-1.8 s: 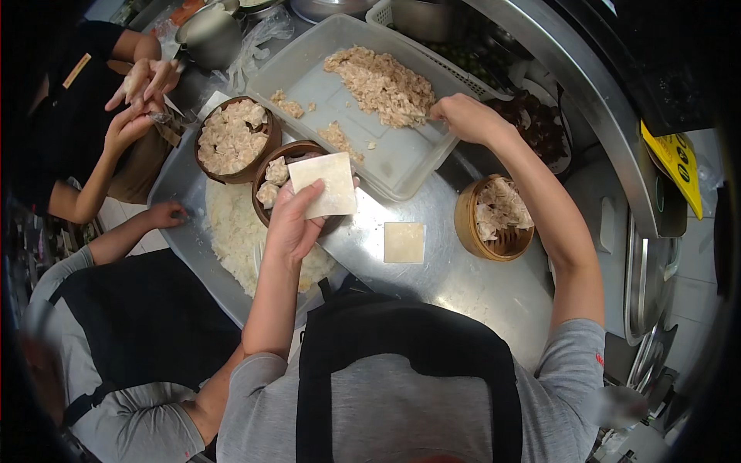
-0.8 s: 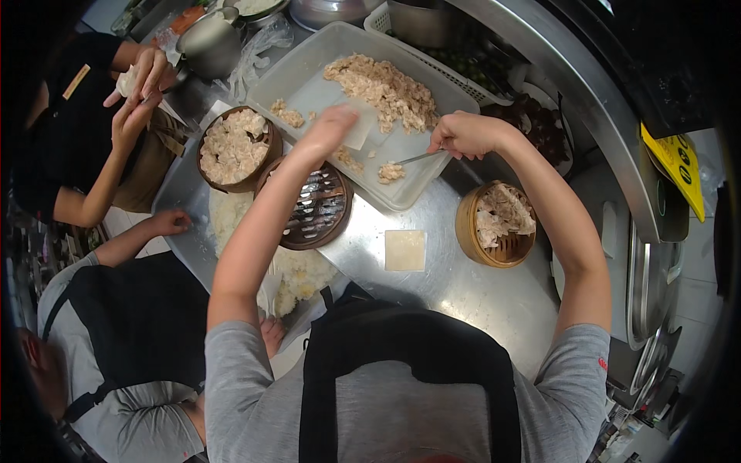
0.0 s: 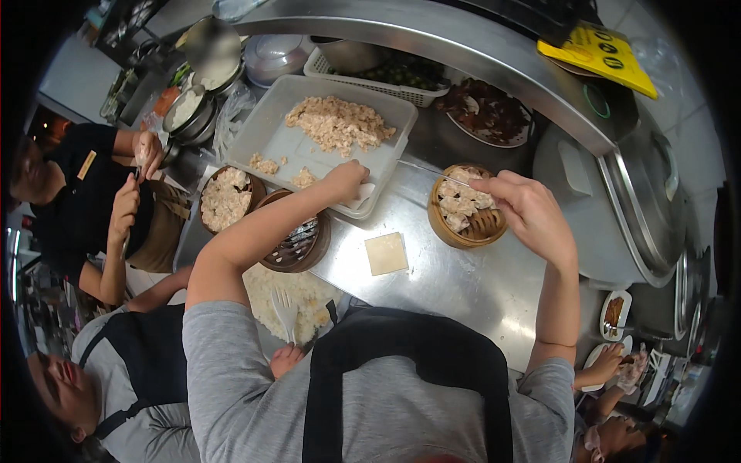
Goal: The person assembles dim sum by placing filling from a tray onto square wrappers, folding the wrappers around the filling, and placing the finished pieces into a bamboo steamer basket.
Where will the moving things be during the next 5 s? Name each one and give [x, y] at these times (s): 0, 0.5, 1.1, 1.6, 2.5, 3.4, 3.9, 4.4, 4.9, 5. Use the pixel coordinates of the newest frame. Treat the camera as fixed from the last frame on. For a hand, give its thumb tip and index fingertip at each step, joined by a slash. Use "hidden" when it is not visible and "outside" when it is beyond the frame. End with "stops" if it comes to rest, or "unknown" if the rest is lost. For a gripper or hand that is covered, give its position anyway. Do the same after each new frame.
metal table knife: [442, 175] [469, 182] [448, 250] [478, 269] [465, 250] [450, 248] [474, 241] [437, 257] [461, 256] [479, 241]
square dumpling wrapper: [360, 192] [353, 139] [414, 219] [435, 264] [409, 245] [405, 237] [408, 235] [408, 245] [404, 243] [414, 242]
left hand: [357, 190]/[364, 180] [334, 130]/[352, 122] [405, 195]/[416, 190] [446, 280]/[458, 244] [439, 252]/[431, 235] [436, 246]/[424, 233] [434, 245]/[422, 228] [437, 258]/[424, 243] [435, 252]/[429, 234] [435, 252]/[432, 225]
right hand: [498, 198]/[478, 180] [522, 231]/[504, 205] [501, 275]/[482, 257] [551, 268]/[521, 258] [523, 282]/[508, 264] [499, 284]/[487, 267] [522, 279]/[511, 264] [499, 284]/[482, 270] [516, 283]/[501, 269] [523, 280]/[511, 265]

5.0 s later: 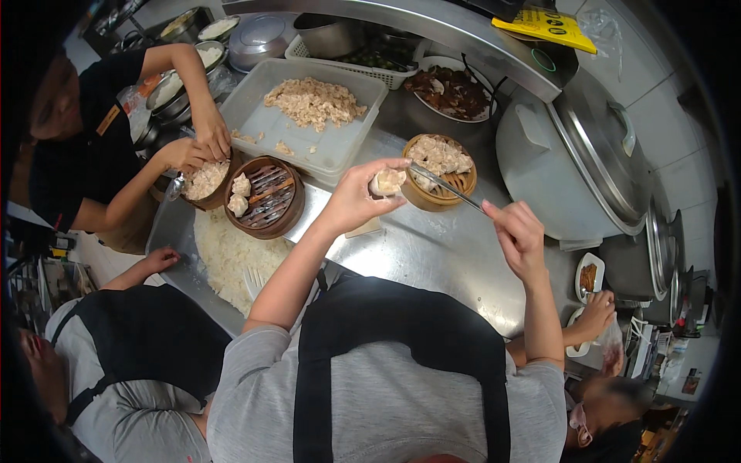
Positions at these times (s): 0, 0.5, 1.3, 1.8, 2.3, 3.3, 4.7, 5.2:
metal table knife: [448, 186] [418, 204] [489, 206] [497, 194] [494, 192] [484, 200] [379, 118] [353, 110]
square dumpling wrapper: [388, 182] [384, 191] [421, 155] [447, 184] [442, 190] stops
square dumpling wrapper: [366, 227] [366, 227] [366, 227] [366, 227] [366, 227] [366, 227] [338, 214] [288, 196]
left hand: [408, 196]/[404, 172] [409, 203]/[397, 194] [426, 167]/[423, 148] [436, 186]/[451, 178] [428, 187]/[446, 190] [432, 155]/[445, 156] [323, 196]/[342, 184] [276, 183]/[288, 171]
right hand: [494, 223]/[481, 204] [483, 229]/[463, 209] [515, 220]/[508, 211] [529, 219]/[522, 208] [524, 214]/[517, 204] [508, 207]/[499, 201] [413, 124]/[397, 117] [370, 102]/[364, 106]

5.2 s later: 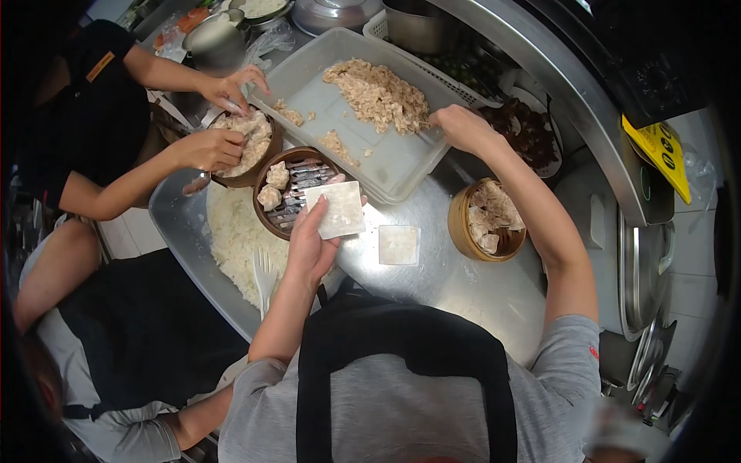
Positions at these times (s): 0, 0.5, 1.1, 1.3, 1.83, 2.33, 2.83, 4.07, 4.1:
metal table knife: [426, 123] [428, 122] [414, 121] [416, 114] [459, 119] [498, 152] [500, 156] [456, 222] [456, 224]
square dumpling wrapper: [336, 210] [324, 179] [321, 159] [322, 154] [396, 130] [402, 143] [408, 153] [426, 186] [429, 189]
left hand: [326, 191]/[339, 176] [313, 163]/[327, 148] [304, 143]/[316, 128] [310, 136]/[323, 123] [403, 118]/[398, 115] [403, 135]/[406, 131] [403, 151]/[410, 144] [400, 144]/[436, 143] [400, 147]/[435, 145]
right hand: [449, 122]/[439, 122] [461, 122]/[440, 114] [444, 120]/[434, 119] [445, 122]/[434, 122] [517, 139]/[496, 126] [542, 184]/[530, 168] [542, 188]/[530, 171] [499, 268]/[489, 244] [498, 271]/[488, 247]

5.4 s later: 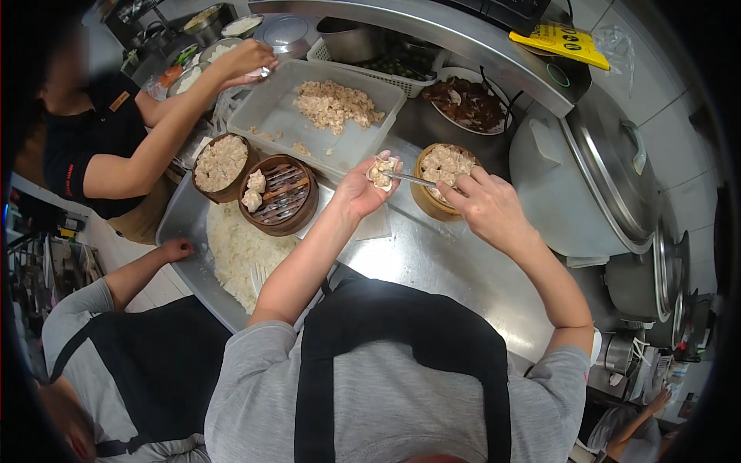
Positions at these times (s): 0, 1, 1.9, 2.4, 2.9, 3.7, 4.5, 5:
metal table knife: [415, 179] [432, 179] [427, 186] [471, 167] [421, 191] [430, 179] [449, 183] [425, 193]
square dumpling wrapper: [383, 172] [387, 175] [387, 175] [405, 173] [391, 181] [374, 165] [383, 172] [388, 172]
left hand: [370, 153]/[385, 148] [418, 187]/[410, 174] [412, 182]/[398, 173] [412, 188]/[414, 158] [417, 192]/[404, 179] [402, 178]/[386, 163] [408, 185]/[397, 169] [413, 184]/[398, 176]
right hand: [463, 198]/[446, 181] [499, 207]/[477, 186] [484, 218]/[470, 198] [512, 211]/[503, 189] [474, 223]/[461, 203] [477, 214]/[467, 196] [498, 216]/[485, 195] [486, 220]/[468, 200]

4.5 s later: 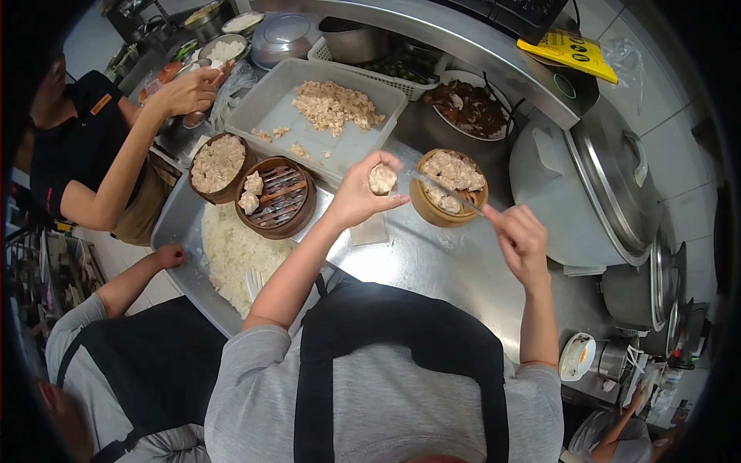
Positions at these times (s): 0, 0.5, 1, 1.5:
metal table knife: [449, 192] [424, 202] [432, 201] [442, 196]
right hand: [497, 226]/[485, 205] [485, 230]/[468, 210] [494, 227]/[480, 207] [485, 231]/[477, 212]

